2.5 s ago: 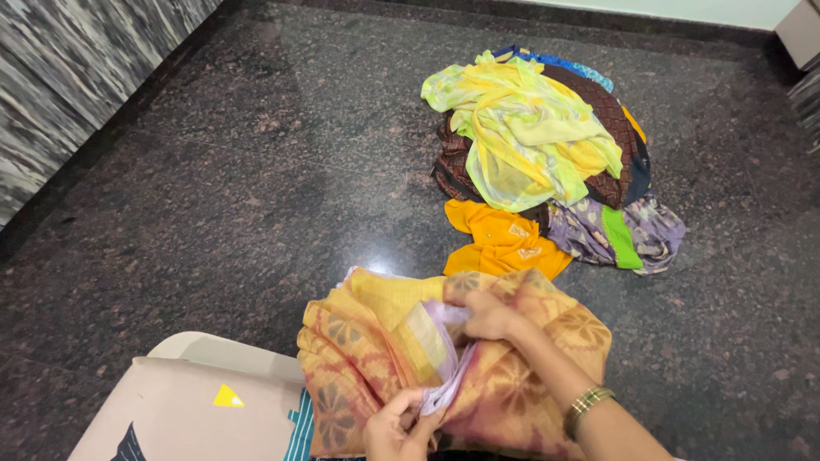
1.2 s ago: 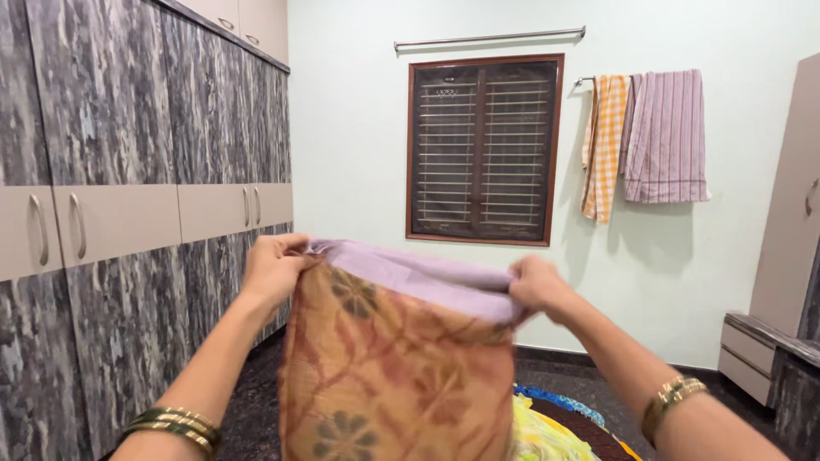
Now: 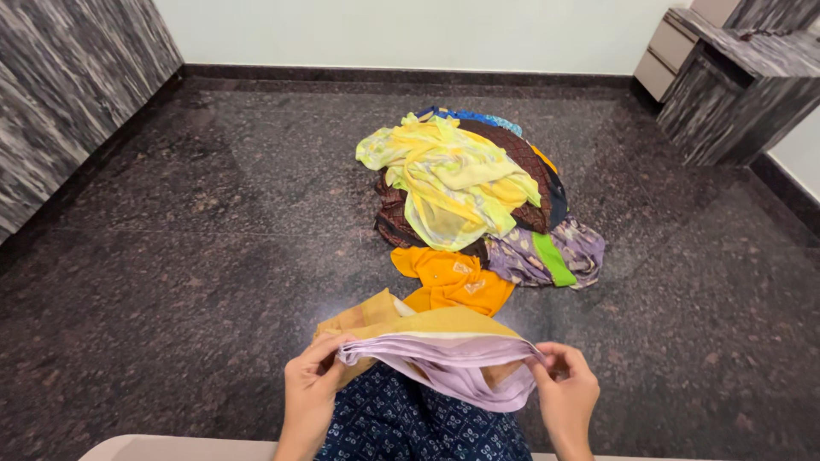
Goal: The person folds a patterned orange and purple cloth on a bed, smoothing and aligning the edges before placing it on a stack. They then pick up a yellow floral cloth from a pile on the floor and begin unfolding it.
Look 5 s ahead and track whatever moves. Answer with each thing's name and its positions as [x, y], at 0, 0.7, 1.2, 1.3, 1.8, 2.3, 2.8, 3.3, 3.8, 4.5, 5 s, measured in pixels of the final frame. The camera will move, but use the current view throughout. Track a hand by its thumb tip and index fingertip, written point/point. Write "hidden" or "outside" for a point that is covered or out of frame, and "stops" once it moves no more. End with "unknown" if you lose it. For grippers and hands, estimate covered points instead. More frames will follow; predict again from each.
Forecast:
orange floral cloth with purple border: [429, 346] [442, 349] [448, 351] [449, 351] [451, 350] [454, 350] [450, 348] [453, 346] [450, 345] [449, 344] [454, 349]
left hand: [351, 354]/[358, 340] [364, 344]/[373, 330] [378, 341]/[384, 328] [381, 342]/[388, 329] [391, 340]/[398, 328] [397, 344]/[404, 331] [396, 346]/[403, 333] [388, 336]/[394, 324] [388, 334]/[395, 323] [389, 334]/[396, 322] [387, 329]/[393, 314]
right hand: [529, 360]/[540, 349] [539, 382]/[542, 368] [541, 385]/[546, 367] [540, 384]/[546, 363] [546, 392]/[547, 382] [534, 384]/[554, 366] [537, 374]/[545, 368] [534, 379]/[541, 372] [531, 377]/[537, 369] [537, 369]/[546, 368] [550, 375]/[558, 368]

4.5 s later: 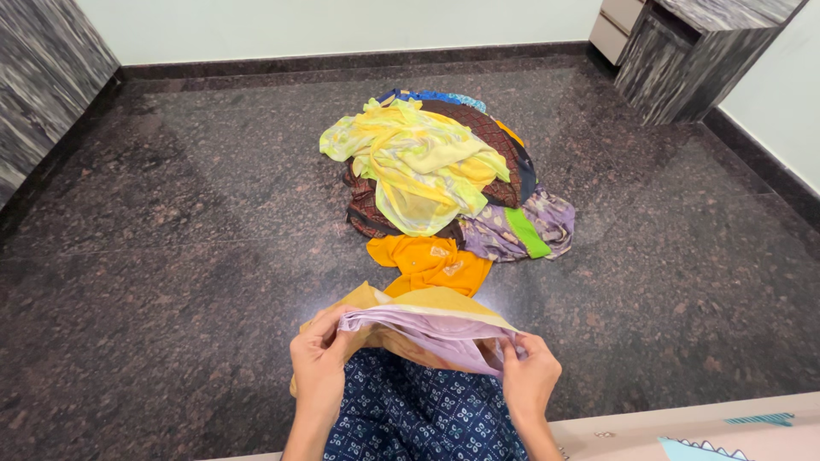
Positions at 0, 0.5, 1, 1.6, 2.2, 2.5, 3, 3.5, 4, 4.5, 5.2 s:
orange floral cloth with purple border: [418, 327] [423, 331] [427, 331] [427, 333] [426, 328] [372, 268] [344, 106] [337, 79] [340, 68] outside hidden
left hand: [355, 324]/[360, 312] [352, 320]/[357, 304] [361, 321]/[365, 309] [361, 327]/[365, 310] [353, 317]/[358, 302] [271, 207]/[276, 186] outside outside outside unknown
right hand: [506, 339]/[515, 337] [518, 344]/[525, 336] [512, 339]/[526, 331] [505, 343]/[519, 333] [534, 335]/[537, 330] [506, 211]/[507, 211] outside outside outside outside unknown

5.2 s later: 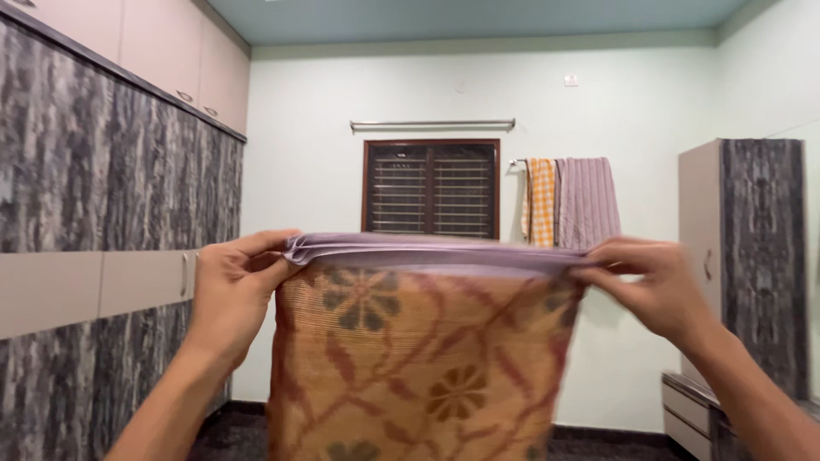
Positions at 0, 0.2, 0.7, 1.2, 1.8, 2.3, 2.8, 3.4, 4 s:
orange floral cloth with purple border: [420, 352] [410, 381] [421, 378] [429, 380] [427, 388] [435, 397] [446, 380] [507, 370] [546, 360]
left hand: [295, 263]/[303, 246] [317, 303]/[324, 288] [318, 297]/[326, 280] [336, 293]/[341, 277] [336, 290]/[343, 278] [376, 283]/[387, 273] [386, 447]/[299, 399] outside/[424, 442] [448, 454]/[434, 434]
right hand: [572, 273]/[567, 269] [508, 326]/[513, 323] [520, 316]/[527, 312] [538, 314]/[544, 307] [546, 331]/[548, 302] [451, 326]/[461, 318] [459, 272]/[472, 279] [525, 241]/[528, 234] [584, 204]/[601, 234]

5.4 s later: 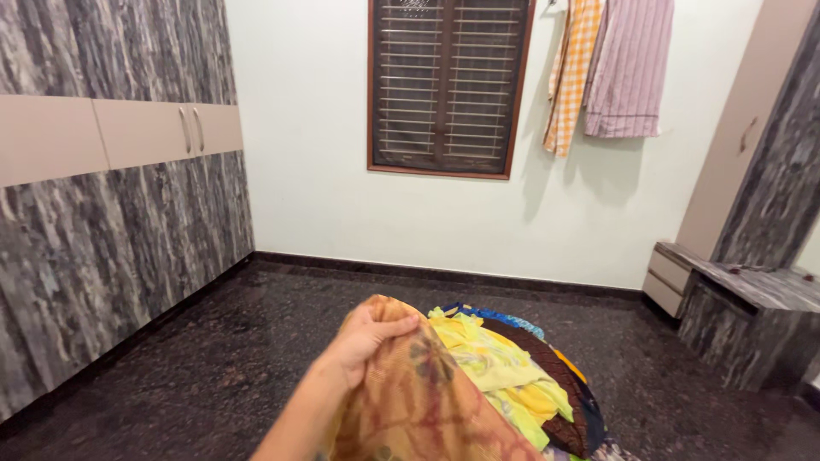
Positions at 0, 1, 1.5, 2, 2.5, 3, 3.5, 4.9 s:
orange floral cloth with purple border: [423, 397] [439, 360] [462, 346] [447, 340] [466, 321] [444, 341] [444, 336] [329, 369]
left hand: [416, 316]/[412, 311] [358, 255]/[362, 265] [364, 267]/[374, 264] [354, 232]/[359, 241] [354, 224]/[365, 222] [354, 268]/[367, 247] [362, 244]/[367, 239] [236, 254]/[227, 234]
right hand: [559, 298]/[550, 293] [535, 257]/[520, 269] [569, 224]/[559, 236] [553, 235]/[536, 244] [577, 220]/[563, 213] [558, 238]/[539, 240] [548, 241]/[537, 235] [408, 258]/[411, 265]

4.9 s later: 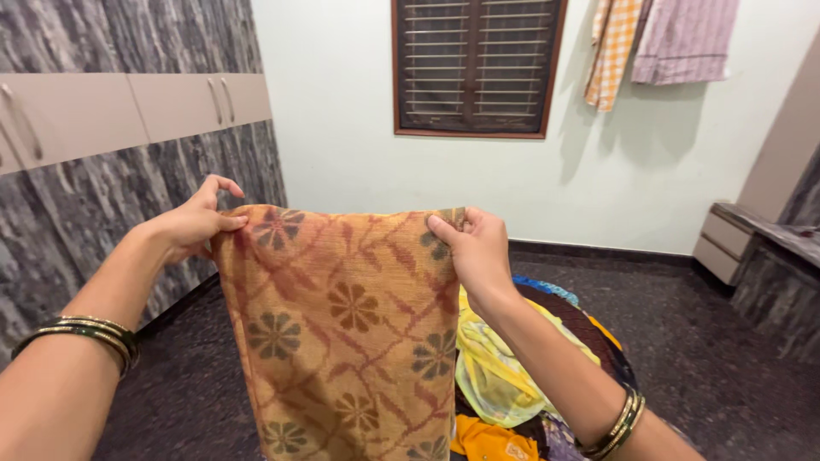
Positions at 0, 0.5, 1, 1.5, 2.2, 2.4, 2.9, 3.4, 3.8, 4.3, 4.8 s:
orange floral cloth with purple border: [348, 336] [339, 341] [307, 333] outside outside outside outside outside outside outside outside
left hand: [247, 216]/[237, 195] [260, 241]/[268, 240] [169, 339]/[179, 321] outside outside outside outside outside outside outside outside
right hand: [431, 219]/[434, 228] [438, 260]/[432, 245] [346, 371]/[338, 351] outside outside outside outside outside outside outside outside

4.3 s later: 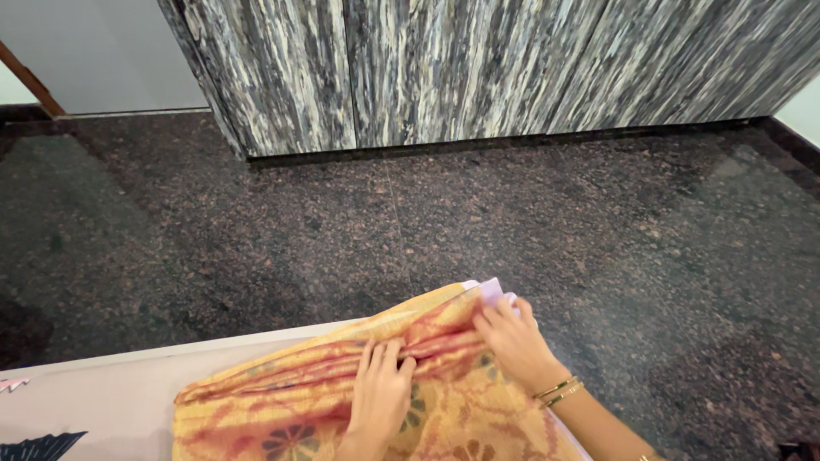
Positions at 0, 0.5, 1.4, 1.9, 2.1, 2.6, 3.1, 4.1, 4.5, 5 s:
orange floral cloth with purple border: [378, 391] [385, 392] [385, 401] [385, 398] [384, 401] [392, 397] [398, 397] [391, 397] [385, 403] [394, 409]
left hand: [404, 375]/[409, 361] [399, 383]/[403, 354] [385, 384]/[397, 363] [390, 376]/[400, 351] [392, 380]/[403, 367] [393, 367]/[408, 356] [394, 367]/[407, 335] [429, 345]/[404, 336] [415, 340]/[403, 343] [425, 354]/[415, 346]
right hand: [493, 340]/[480, 319] [482, 335]/[466, 324] [487, 355]/[484, 347] [489, 354]/[476, 340] [478, 343]/[465, 325] [487, 350]/[483, 342] [504, 340]/[487, 316] [476, 324]/[479, 314] [421, 343]/[441, 337] [459, 328]/[471, 321]

